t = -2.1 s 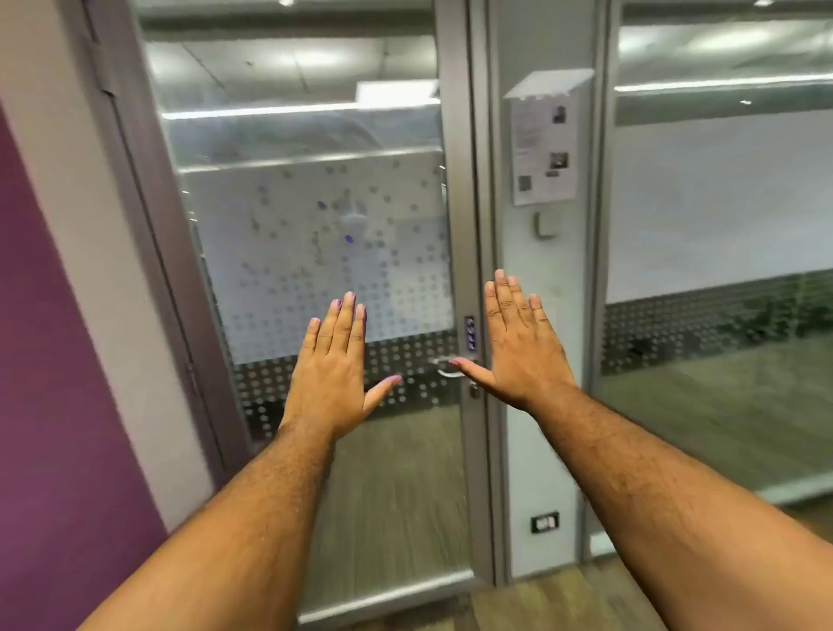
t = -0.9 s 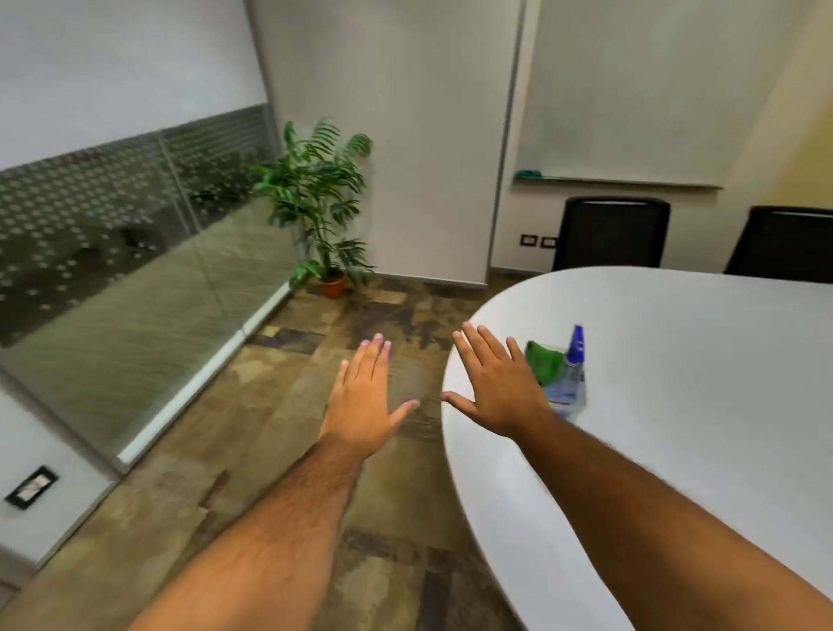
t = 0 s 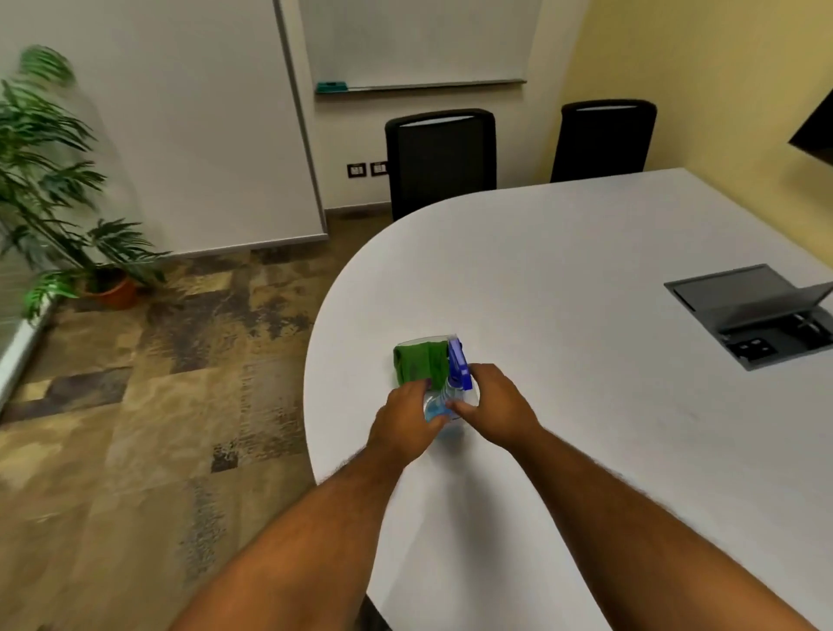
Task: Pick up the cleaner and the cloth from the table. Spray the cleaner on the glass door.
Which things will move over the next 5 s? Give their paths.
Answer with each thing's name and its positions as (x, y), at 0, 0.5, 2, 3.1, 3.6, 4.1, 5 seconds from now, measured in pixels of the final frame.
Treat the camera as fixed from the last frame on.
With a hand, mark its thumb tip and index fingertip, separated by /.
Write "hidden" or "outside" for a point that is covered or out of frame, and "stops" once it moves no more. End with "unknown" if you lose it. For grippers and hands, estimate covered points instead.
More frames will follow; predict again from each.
left hand: (455, 411)/(433, 384) (457, 391)/(446, 365) unknown
right hand: (447, 404)/(460, 374) (447, 376)/(450, 357) unknown

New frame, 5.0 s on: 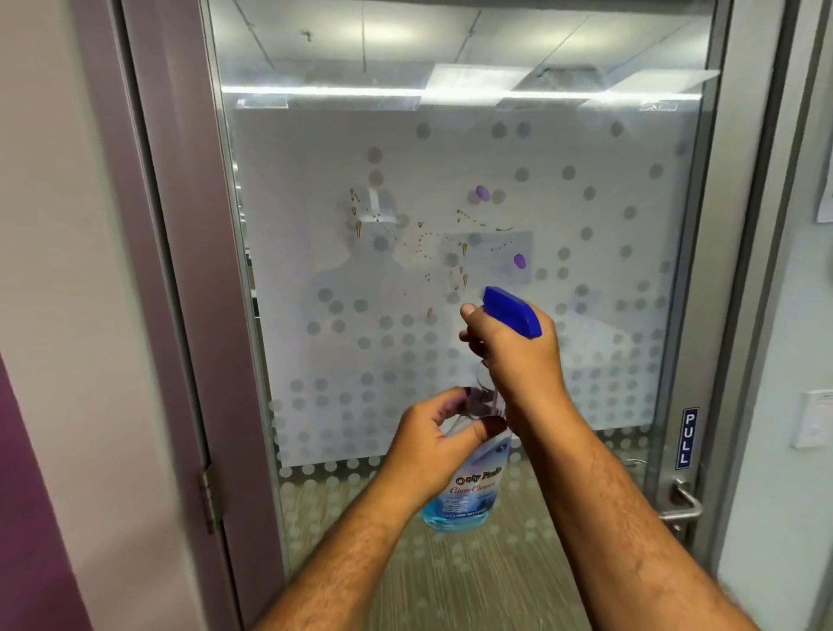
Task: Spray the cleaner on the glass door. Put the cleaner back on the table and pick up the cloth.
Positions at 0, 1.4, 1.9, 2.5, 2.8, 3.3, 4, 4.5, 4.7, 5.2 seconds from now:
spray bottle with blue trigger: (479, 419) (481, 462) (521, 488) hidden hidden hidden hidden hidden hidden hidden
left hand: (497, 410)/(500, 400) (486, 472)/(498, 448) (518, 509)/(534, 478) unknown
right hand: (466, 305)/(475, 315) (474, 357)/(489, 384) (500, 433)/(520, 423) unknown

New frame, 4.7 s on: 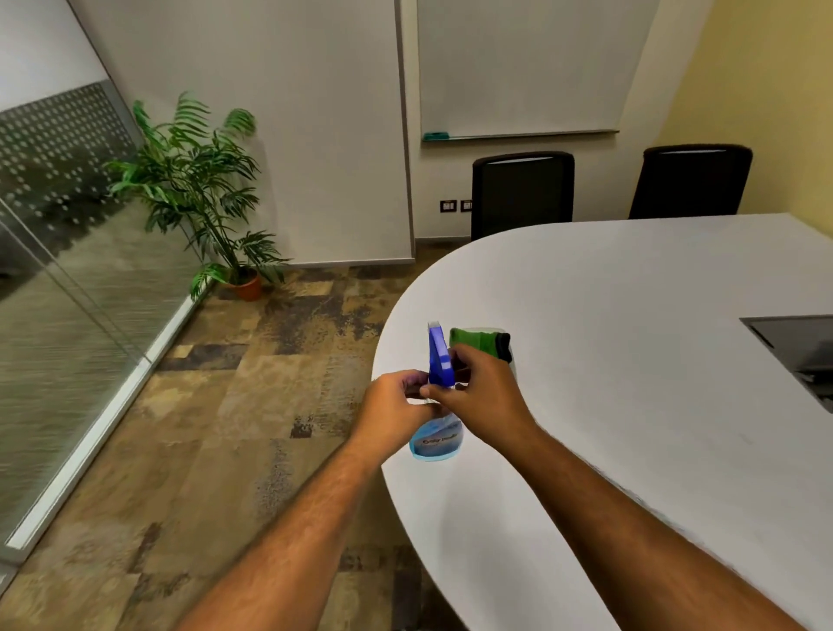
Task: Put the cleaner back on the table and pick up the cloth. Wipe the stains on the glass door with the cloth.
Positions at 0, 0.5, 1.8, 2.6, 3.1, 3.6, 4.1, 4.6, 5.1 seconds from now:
spray bottle with blue trigger: (439, 403) (481, 402) (483, 417) (483, 417) (483, 417) hidden hidden hidden hidden
green cloth with black trim: (480, 343) (480, 343) (479, 344) (484, 297) (393, 265) outside outside hidden hidden
left hand: (441, 407)/(440, 382) (488, 408)/(483, 388) (449, 372)/(463, 358) (478, 279)/(487, 263) (333, 255)/(334, 221) outside outside unknown
right hand: (423, 387)/(439, 359) (470, 392)/(481, 372) (489, 385)/(490, 366) (501, 299)/(534, 276) (412, 247)/(419, 243) outside outside unknown

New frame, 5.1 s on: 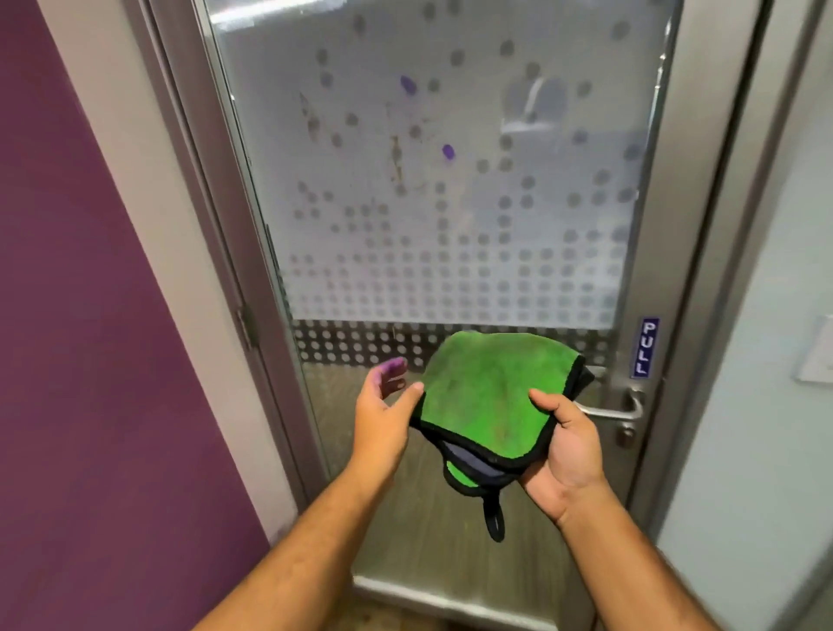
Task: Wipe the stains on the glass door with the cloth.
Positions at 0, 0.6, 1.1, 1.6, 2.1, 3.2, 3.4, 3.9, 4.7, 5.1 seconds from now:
green cloth with black trim: (497, 406) (502, 221) (438, 301) (386, 350) (380, 244) (417, 257) (421, 321) (350, 256) (455, 106) (370, 240)
left hand: (414, 382)/(402, 357) (302, 218)/(281, 181) (306, 215)/(280, 178) (304, 215)/(280, 178) (303, 217)/(279, 179) (310, 234)/(283, 199) (309, 234)/(284, 200) (311, 237)/(286, 202) (300, 214)/(276, 179) (300, 215)/(276, 179)
right hand: (524, 389)/(492, 371) (454, 237)/(499, 213) (396, 334)/(416, 287) (350, 344)/(379, 321) (342, 262)/(356, 215) (387, 289)/(400, 247) (384, 336)/(413, 303) (315, 273)/(329, 240) (417, 156)/(435, 106) (352, 271)/(344, 230)

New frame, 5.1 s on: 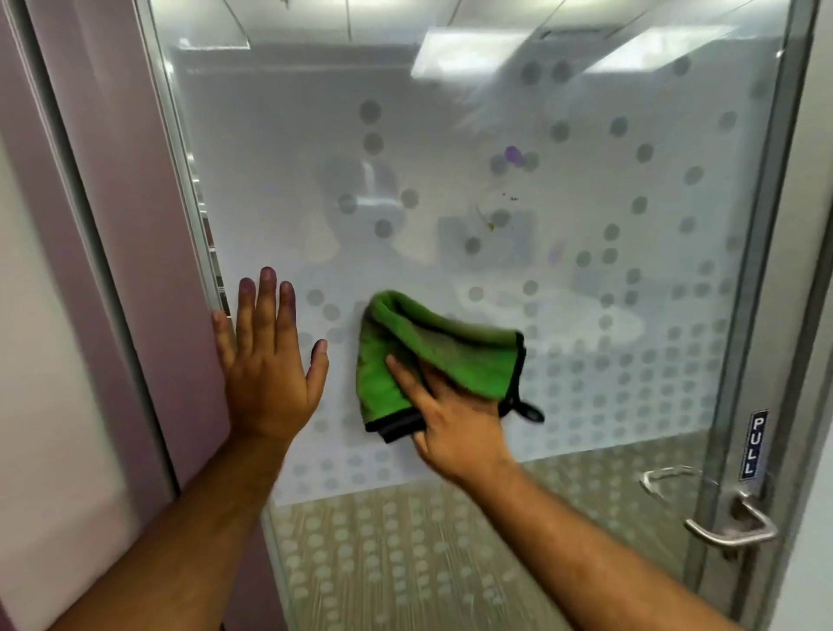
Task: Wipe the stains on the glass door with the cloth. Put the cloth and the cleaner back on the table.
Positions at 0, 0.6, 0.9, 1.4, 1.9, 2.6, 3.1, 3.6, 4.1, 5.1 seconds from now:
green cloth with black trim: (437, 364) (539, 286) (488, 283) (638, 194) (631, 130) (662, 278) (476, 204) (526, 462) (388, 497) outside
left hand: (316, 338)/(275, 284) (317, 343)/(277, 293) (315, 345)/(277, 294) (318, 349)/(280, 299) (319, 352)/(281, 301) (321, 354)/(288, 303) (320, 360)/(292, 306) (347, 482)/(330, 416) (285, 497)/(343, 504) outside
right hand: (408, 415)/(395, 355) (464, 346)/(503, 275) (452, 324)/(469, 249) (555, 238)/(618, 178) (536, 140)/(592, 89) (617, 341)/(638, 267) (405, 299)/(417, 218) (450, 438)/(506, 428) (433, 440)/(384, 454) outside

